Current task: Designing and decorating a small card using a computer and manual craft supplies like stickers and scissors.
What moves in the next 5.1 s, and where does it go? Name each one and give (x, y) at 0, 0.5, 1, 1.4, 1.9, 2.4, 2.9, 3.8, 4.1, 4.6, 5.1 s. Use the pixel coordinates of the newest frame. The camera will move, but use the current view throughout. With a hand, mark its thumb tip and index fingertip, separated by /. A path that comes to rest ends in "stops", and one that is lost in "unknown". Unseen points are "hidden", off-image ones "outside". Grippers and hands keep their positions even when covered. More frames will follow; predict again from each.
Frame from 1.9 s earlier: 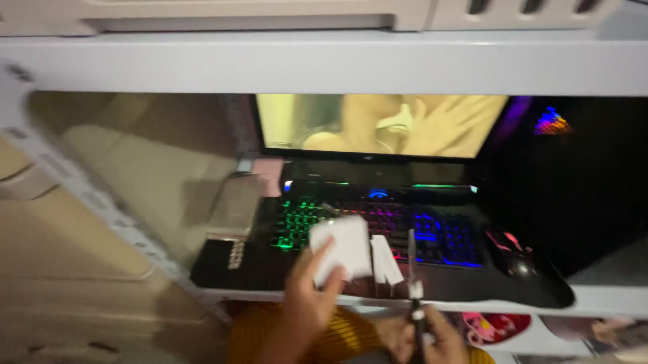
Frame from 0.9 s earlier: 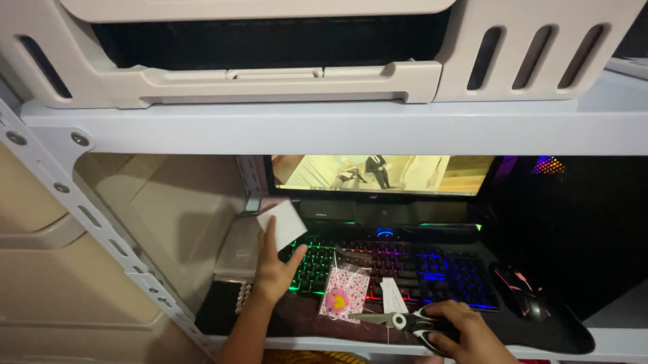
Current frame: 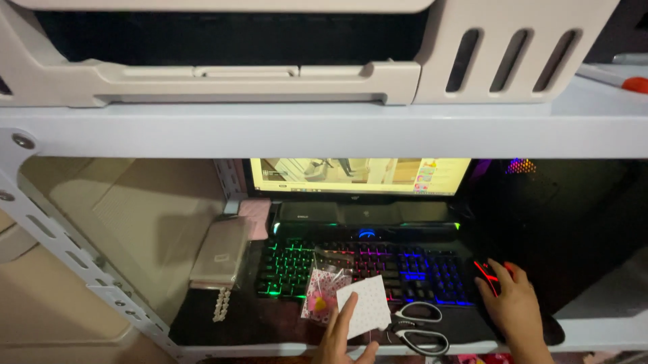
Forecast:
white patterned card: (363, 306) (363, 306) (339, 315) (282, 319) (334, 342) (381, 341) (375, 324) (368, 326) stops
stack of clear plastic sleeves: (221, 253) (221, 253) (221, 253) (221, 253) (221, 253) (221, 253) (221, 253) (221, 253) (221, 253) (221, 253) (233, 260)
left hand: (375, 347)/(354, 294) (372, 346)/(352, 294) (346, 349)/(327, 300) (287, 339)/(274, 306) outside/(328, 323) (300, 337)/(304, 332) (222, 284)/(213, 282) (241, 230)/(234, 221) (240, 220)/(254, 210) (247, 212)/(244, 217) (227, 237)/(227, 234)
right hand: (479, 282)/(491, 261) (480, 281)/(492, 259) (479, 282)/(500, 254) (485, 295)/(496, 284) (412, 352)/(404, 337) (392, 358)/(390, 348) (386, 338)/(384, 349) (381, 341)/(379, 345) stops

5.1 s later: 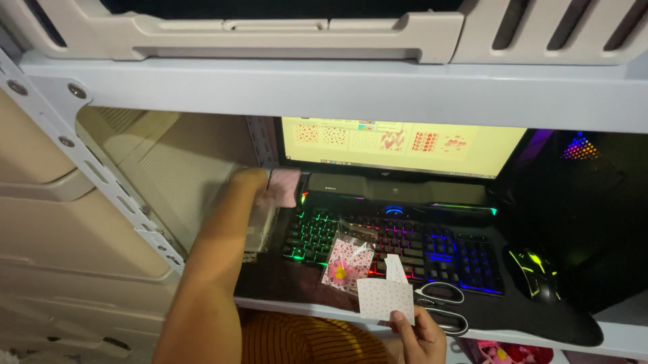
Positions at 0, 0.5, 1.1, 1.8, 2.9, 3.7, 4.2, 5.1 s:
white patterned card: (386, 300) (385, 302) (385, 302) (386, 303) (388, 300) (414, 312) (420, 311) (463, 305)
empty clear plastic sleeve: hidden hidden hidden hidden (316, 185) (372, 296) (382, 316) (395, 315)
stack of clear plastic sleeves: (260, 222) (257, 226) (258, 232) (256, 231) (245, 238) stops
left hand: (258, 203)/(258, 200) (257, 178)/(259, 192) (256, 205)/(255, 202) (261, 208)/(254, 195) (301, 152)/(302, 158) (369, 284)/(364, 274) (362, 320)/(370, 287) (364, 301)/(377, 298)
right hand: (397, 314)/(396, 321) (397, 315)/(395, 322) (399, 315)/(396, 322) (399, 316)/(395, 320) (401, 314)/(398, 320) (421, 327)/(422, 306) (426, 329)/(426, 312) (469, 321)/(477, 314)

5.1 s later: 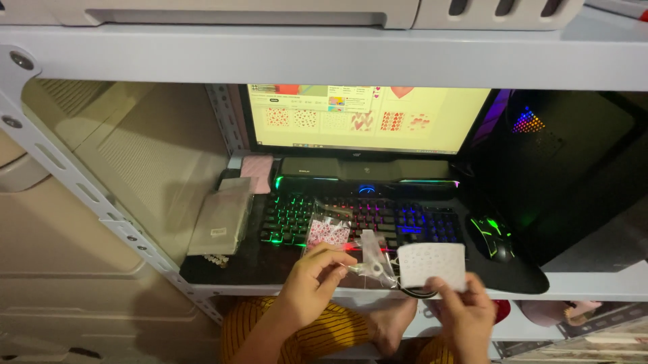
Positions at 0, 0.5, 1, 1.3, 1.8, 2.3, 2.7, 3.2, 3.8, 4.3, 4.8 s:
white patterned card: (432, 267) (449, 267) (400, 260) (390, 257) (387, 265) (413, 239) (380, 338) (398, 342) (404, 339) (399, 340) (397, 340)
empty clear plastic sleeve: (373, 278) (380, 297) (358, 308) (364, 301) (365, 303) (363, 294) (369, 305) (380, 324) (380, 330) stops
left hand: (343, 269)/(355, 265) (367, 283)/(373, 284) (372, 279)/(393, 280) (372, 279)/(397, 269) (372, 284)/(401, 273) (367, 280)/(387, 284) (370, 346)/(398, 317) (380, 331)/(375, 327) (373, 310)/(380, 313) (381, 322)/(384, 319) (373, 305)/(366, 305)
right hand: (438, 280)/(444, 273) (472, 259)/(461, 248) (415, 239)/(411, 238) (402, 239)/(398, 236) (398, 245)/(398, 242) (428, 222)/(430, 220) (384, 317)/(391, 325) (393, 326)/(403, 330) (405, 321)/(409, 323) stops

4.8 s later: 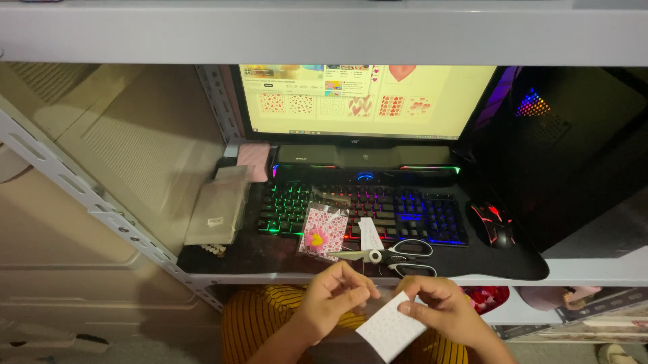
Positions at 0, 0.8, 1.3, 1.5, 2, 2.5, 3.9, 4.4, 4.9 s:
white patterned card: (393, 327) (385, 320) (380, 314) (395, 298) (394, 253) (408, 242) (408, 271) (416, 267) (411, 249)
empty clear plastic sleeve: (377, 318) (372, 317) (372, 313) (372, 311) (385, 300) (388, 303) (386, 310) (386, 312) (387, 306)
left hand: (368, 292)/(361, 292) (359, 282)/(360, 282) (350, 276)/(350, 279) (346, 270)/(348, 273) (356, 264)/(355, 263) (361, 264)/(361, 265) (363, 263)/(364, 265) (365, 263)/(363, 266) (365, 269)/(367, 265)
right hand: (400, 307)/(403, 310) (387, 295)/(397, 301) (393, 298)/(398, 301) (414, 282)/(418, 284) (413, 239)/(416, 243) (424, 225)/(428, 232) (431, 257)/(433, 249) (446, 250)/(449, 250) (428, 233)/(430, 236)

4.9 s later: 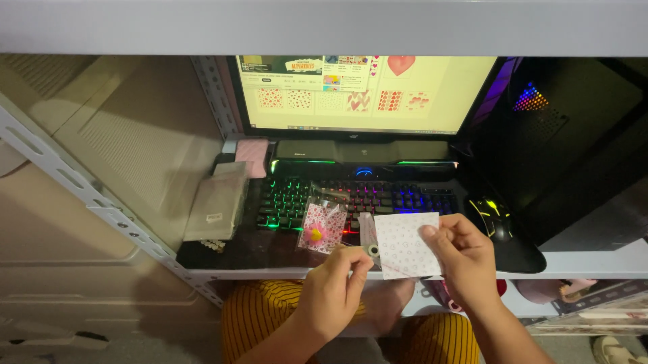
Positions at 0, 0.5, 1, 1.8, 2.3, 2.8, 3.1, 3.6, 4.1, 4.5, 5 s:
white patterned card: (409, 245) (397, 269) (468, 247) (400, 325) (428, 267) (418, 242) (405, 245) (402, 252) (404, 247) (401, 259) (403, 244)
empty clear plastic sleeve: (385, 301) (385, 305) (379, 294) (379, 319) (371, 308) (398, 307) (392, 309) (389, 315) stops
left hand: (363, 265)/(364, 261) (364, 261)/(361, 259) (360, 262)/(353, 253) (390, 297)/(401, 293) (366, 269)/(380, 271) (387, 274)/(383, 273) (389, 280)/(380, 276) (394, 282)/(377, 276) (398, 282)/(385, 279) (399, 283)/(387, 279) (396, 282)/(391, 279)
right hand: (426, 228)/(428, 231) (411, 248)/(415, 251) (463, 236)/(459, 244) (399, 290)/(399, 288) (442, 247)/(446, 224) (435, 228)/(429, 222) (418, 226)/(411, 221) (409, 229)/(402, 229) (408, 223)/(402, 223) (399, 234)/(394, 231) (409, 224)/(403, 216)

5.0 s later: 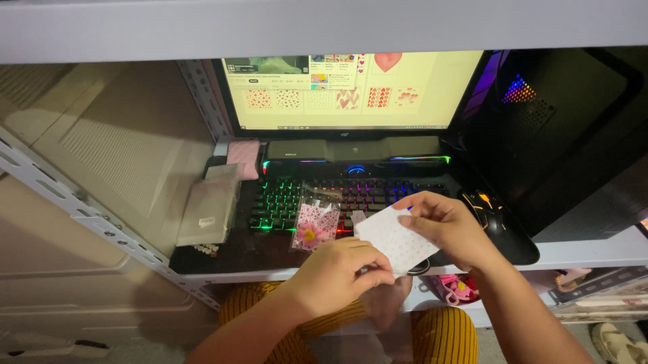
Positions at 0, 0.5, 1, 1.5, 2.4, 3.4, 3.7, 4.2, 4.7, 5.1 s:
white patterned card: (397, 240) (382, 299) (382, 300) (383, 304) (401, 244) (385, 251) (388, 251) (388, 278) (386, 282) (442, 259)
empty clear plastic sleeve: (387, 313) (378, 319) (372, 316) (372, 314) (374, 298) (373, 297) (373, 299) (366, 302) (362, 308) (364, 288)
left hand: (391, 278)/(386, 275) (373, 291)/(373, 288) (367, 297)/(365, 298) (362, 287)/(354, 287) (355, 274)/(352, 276) (357, 270)/(350, 275) (356, 270)/(351, 273) (361, 270)/(360, 273) (366, 270)/(353, 279) (359, 263)/(347, 265)
right hand: (402, 219)/(396, 212) (384, 306)/(382, 293) (386, 292)/(383, 290) (387, 285)/(384, 292) (408, 245)/(406, 233) (391, 249)/(389, 237) (394, 249)/(391, 237) (384, 265)/(383, 267) (386, 263)/(380, 267) (454, 248)/(447, 243)

